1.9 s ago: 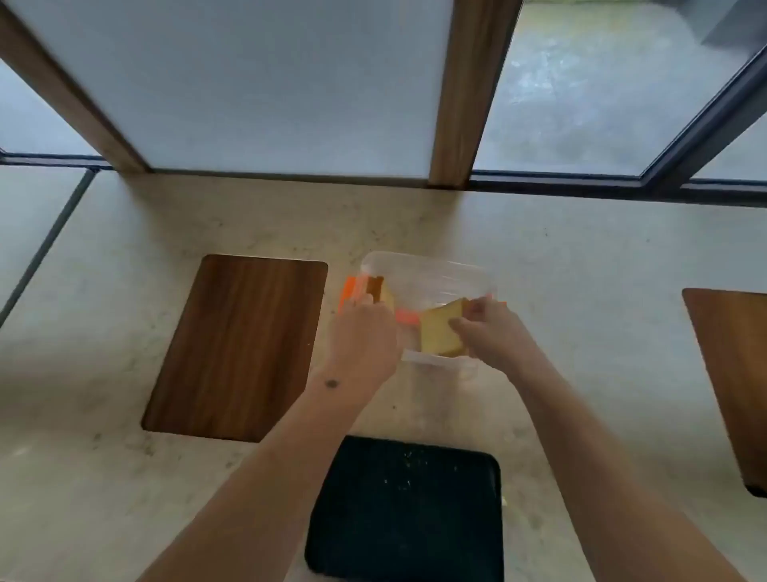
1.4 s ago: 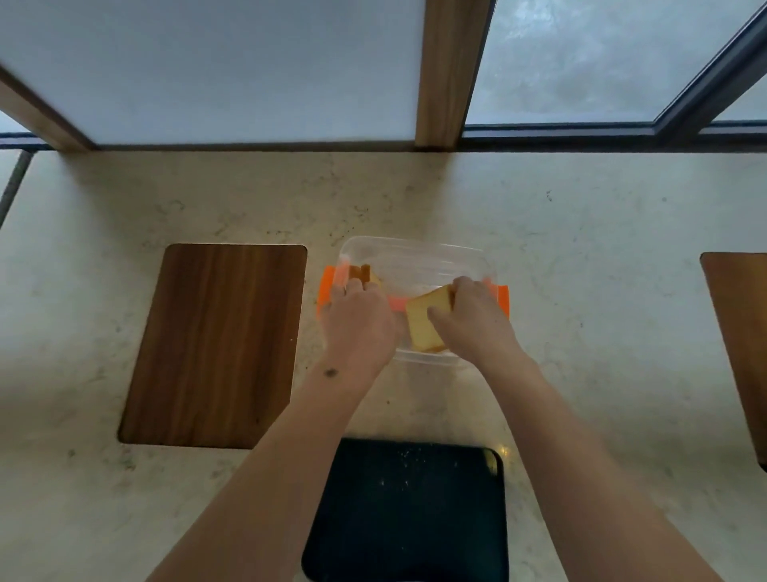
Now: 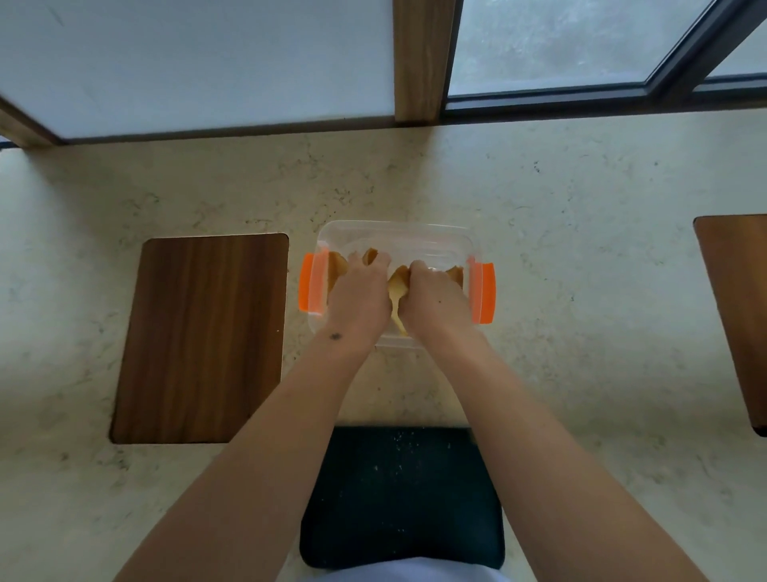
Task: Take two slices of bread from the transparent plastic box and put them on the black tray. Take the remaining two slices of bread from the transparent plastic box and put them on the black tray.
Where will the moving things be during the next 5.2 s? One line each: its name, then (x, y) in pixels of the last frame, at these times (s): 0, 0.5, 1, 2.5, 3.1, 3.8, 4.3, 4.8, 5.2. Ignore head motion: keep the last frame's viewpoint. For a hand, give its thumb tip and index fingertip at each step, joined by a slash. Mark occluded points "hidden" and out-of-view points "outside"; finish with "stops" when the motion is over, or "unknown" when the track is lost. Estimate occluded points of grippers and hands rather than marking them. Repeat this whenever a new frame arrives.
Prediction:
slice of bread: (370, 258) (359, 298) (326, 489) (333, 498) stops
slice of bread: (400, 296) (427, 300) (446, 500) (368, 509) stops
slice of bread: (337, 269) (337, 269) (337, 269) (337, 269) (337, 269) (334, 261) (339, 259) (345, 257) (351, 256)
slice of bread: (454, 277) (454, 277) (454, 277) (454, 277) (454, 277) (431, 293) (424, 298) (422, 293) (430, 250)
left hand: (375, 282)/(384, 260) (343, 311)/(351, 274) (301, 516)/(288, 478) (297, 489)/(301, 496) (351, 304)/(335, 281) (355, 300)/(360, 303) (346, 288)/(355, 299) (351, 285)/(360, 285) (332, 232)/(330, 243)
right hand: (416, 290)/(409, 285) (452, 298)/(448, 273) (461, 511)/(460, 496) (352, 514)/(353, 496) (446, 307)/(445, 306) (453, 304)/(442, 309) (446, 304)/(441, 289) (437, 308)/(429, 306) (449, 276)/(443, 276)

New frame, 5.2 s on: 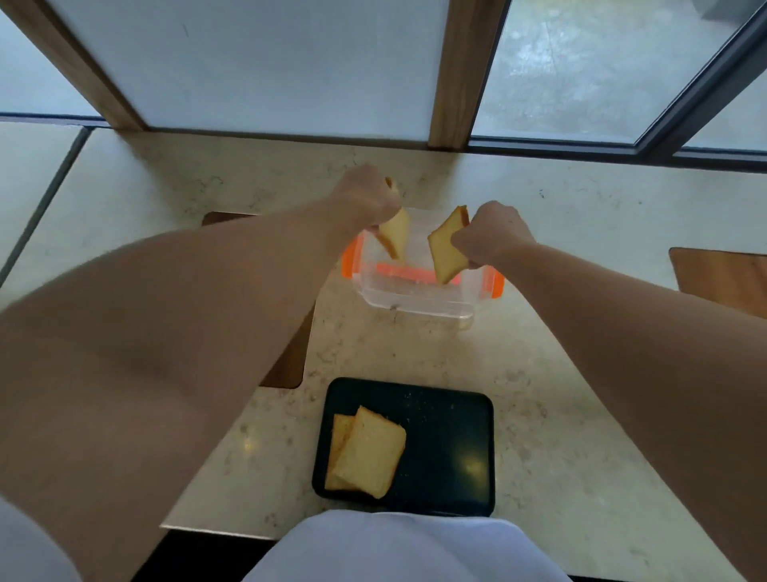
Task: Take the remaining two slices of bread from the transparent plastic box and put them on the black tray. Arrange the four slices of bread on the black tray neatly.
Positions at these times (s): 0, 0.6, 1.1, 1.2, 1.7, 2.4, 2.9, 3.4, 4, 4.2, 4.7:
slice of bread: (392, 228) (334, 430) (367, 439) (374, 437) (363, 438) (331, 435) (347, 432) stops
slice of bread: (449, 245) (511, 431) (439, 449) (436, 448) (456, 434) (466, 436) (475, 418) (464, 446) (450, 438) (457, 425) (459, 425)
left hand: (385, 200)/(382, 208) (305, 447)/(304, 437) (347, 452)/(345, 438) (355, 449)/(352, 437) (420, 458)/(396, 401) (413, 430)/(408, 396) (401, 386)/(427, 426) (438, 435)/(445, 411) (435, 422)/(416, 405) (445, 410)/(426, 395) (437, 417)/(426, 411)
right hand: (472, 242)/(467, 243) (532, 453)/(522, 452) (460, 462)/(457, 474) (455, 460)/(450, 467) (475, 446)/(468, 449) (484, 451)/(475, 445) (513, 453)/(501, 436) (514, 457)/(513, 410) (480, 447)/(480, 431) (486, 435)/(490, 418) (481, 440)/(491, 419)

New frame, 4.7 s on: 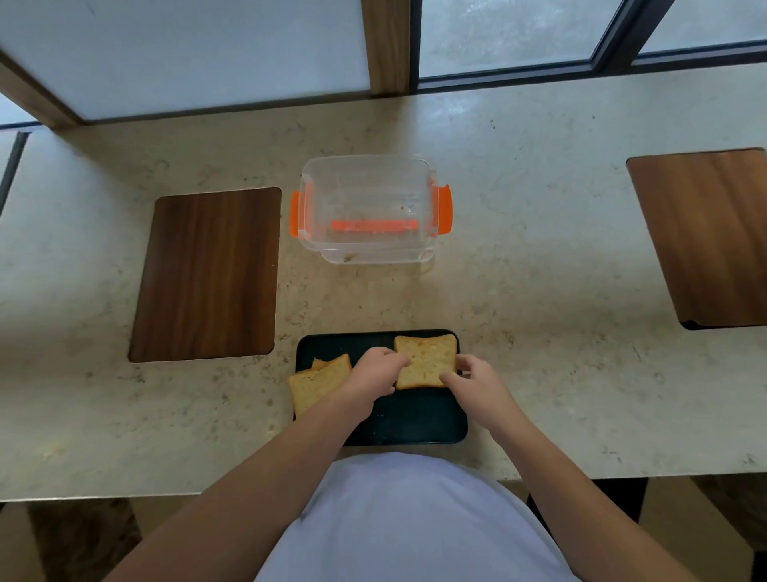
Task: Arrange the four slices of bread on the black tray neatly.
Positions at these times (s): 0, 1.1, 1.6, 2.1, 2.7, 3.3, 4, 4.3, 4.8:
slice of bread: (320, 384) (320, 384) (325, 390) (333, 388) (428, 426) (428, 413) stops
left hand: (403, 358)/(396, 355) (392, 351)/(388, 350) (289, 407)/(297, 401) (309, 390)/(304, 377) (408, 418)/(403, 405) (408, 415)/(394, 392) (413, 436)/(393, 437) stops
right hand: (444, 370)/(456, 351) (441, 366)/(450, 350) (352, 379)/(360, 368) (355, 396)/(360, 384) (453, 430)/(455, 429) (458, 425)/(462, 423) (453, 437)/(462, 411) (453, 435)/(465, 416) (454, 441)/(464, 423)

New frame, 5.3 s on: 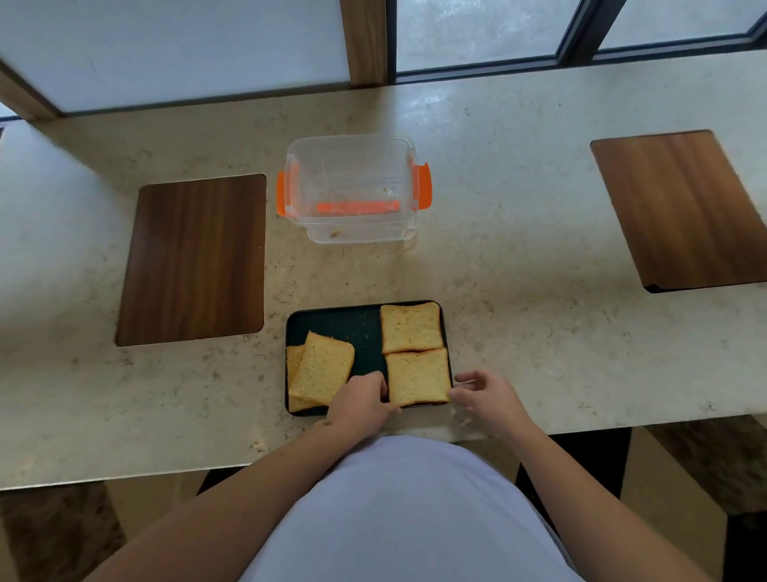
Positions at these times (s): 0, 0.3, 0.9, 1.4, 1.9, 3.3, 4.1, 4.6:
slice of bread: (294, 372) (294, 372) (294, 372) (294, 372) (294, 372) (294, 372) (301, 357) (336, 332)
slice of bread: (322, 368) (322, 368) (322, 368) (322, 368) (322, 368) (322, 368) (319, 371) (346, 358)
left hand: (400, 401)/(384, 394) (403, 396)/(383, 396) (405, 398)/(382, 392) (404, 397)/(383, 394) (404, 388)/(383, 396) (291, 391)/(303, 398) (296, 382)/(307, 391) (315, 352)/(324, 352)
right hand: (448, 393)/(455, 381) (446, 392)/(454, 381) (440, 396)/(450, 384) (439, 394)/(451, 385) (454, 397)/(450, 397) (362, 340)/(364, 321) (331, 353)/(341, 345) (363, 336)/(365, 332)

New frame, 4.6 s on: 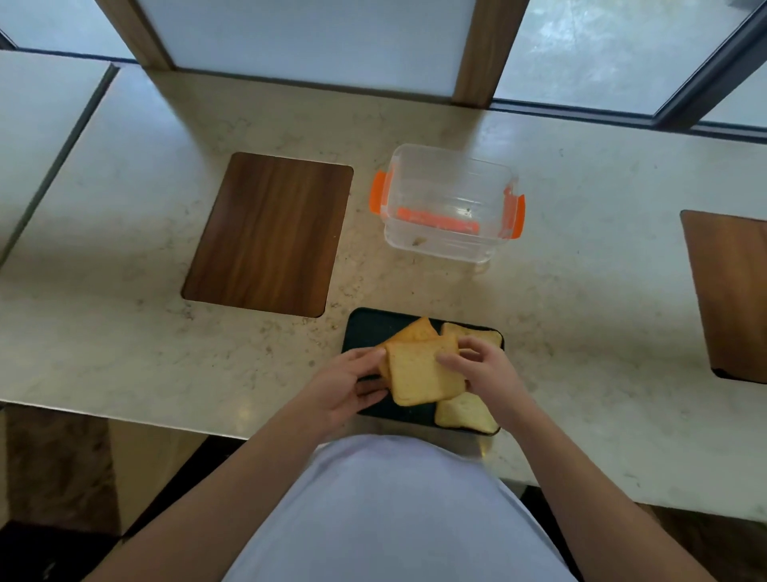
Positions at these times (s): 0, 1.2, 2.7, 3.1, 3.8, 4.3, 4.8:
slice of bread: (406, 340) (384, 360) (378, 342) stops
slice of bread: (425, 370) (473, 358) (472, 362) (472, 362) (472, 362) (476, 371) (444, 381)
left hand: (383, 354)/(388, 355) (380, 378)/(381, 389) (365, 365)/(368, 337) (365, 358)/(369, 331) (441, 373)/(424, 359) (454, 366)/(446, 358) (413, 374)/(408, 375)
right hand: (437, 351)/(438, 347) (444, 370)/(443, 360) (387, 357)/(399, 333) (390, 346)/(399, 329) (515, 357)/(515, 343) (497, 379)/(501, 367) (483, 378)/(471, 366)

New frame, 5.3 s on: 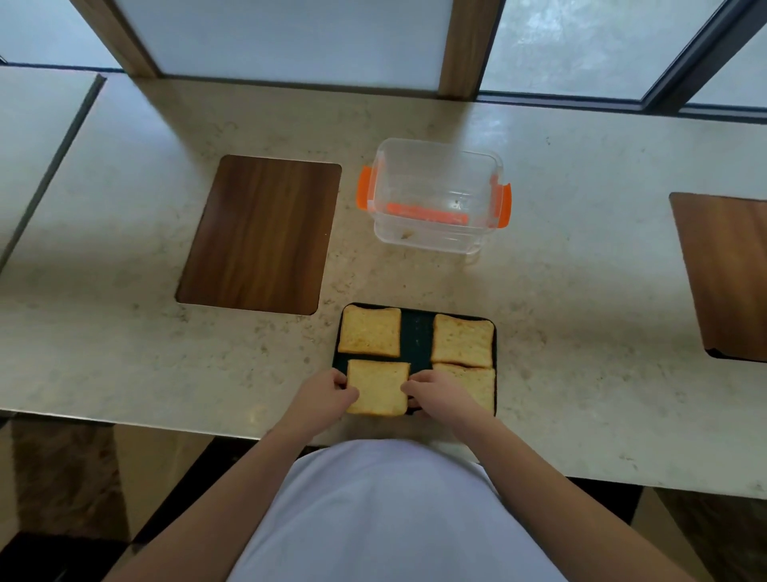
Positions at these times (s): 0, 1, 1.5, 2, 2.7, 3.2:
left hand: (355, 390)/(351, 387) (353, 395)/(336, 357) (355, 401)/(338, 360) (354, 399)/(339, 358) (376, 389)/(368, 331) (367, 350)/(348, 316)
right hand: (402, 383)/(401, 383) (392, 399)/(398, 379) (386, 406)/(401, 388) (385, 400)/(399, 389) (383, 372)/(394, 357) (485, 363)/(500, 348)

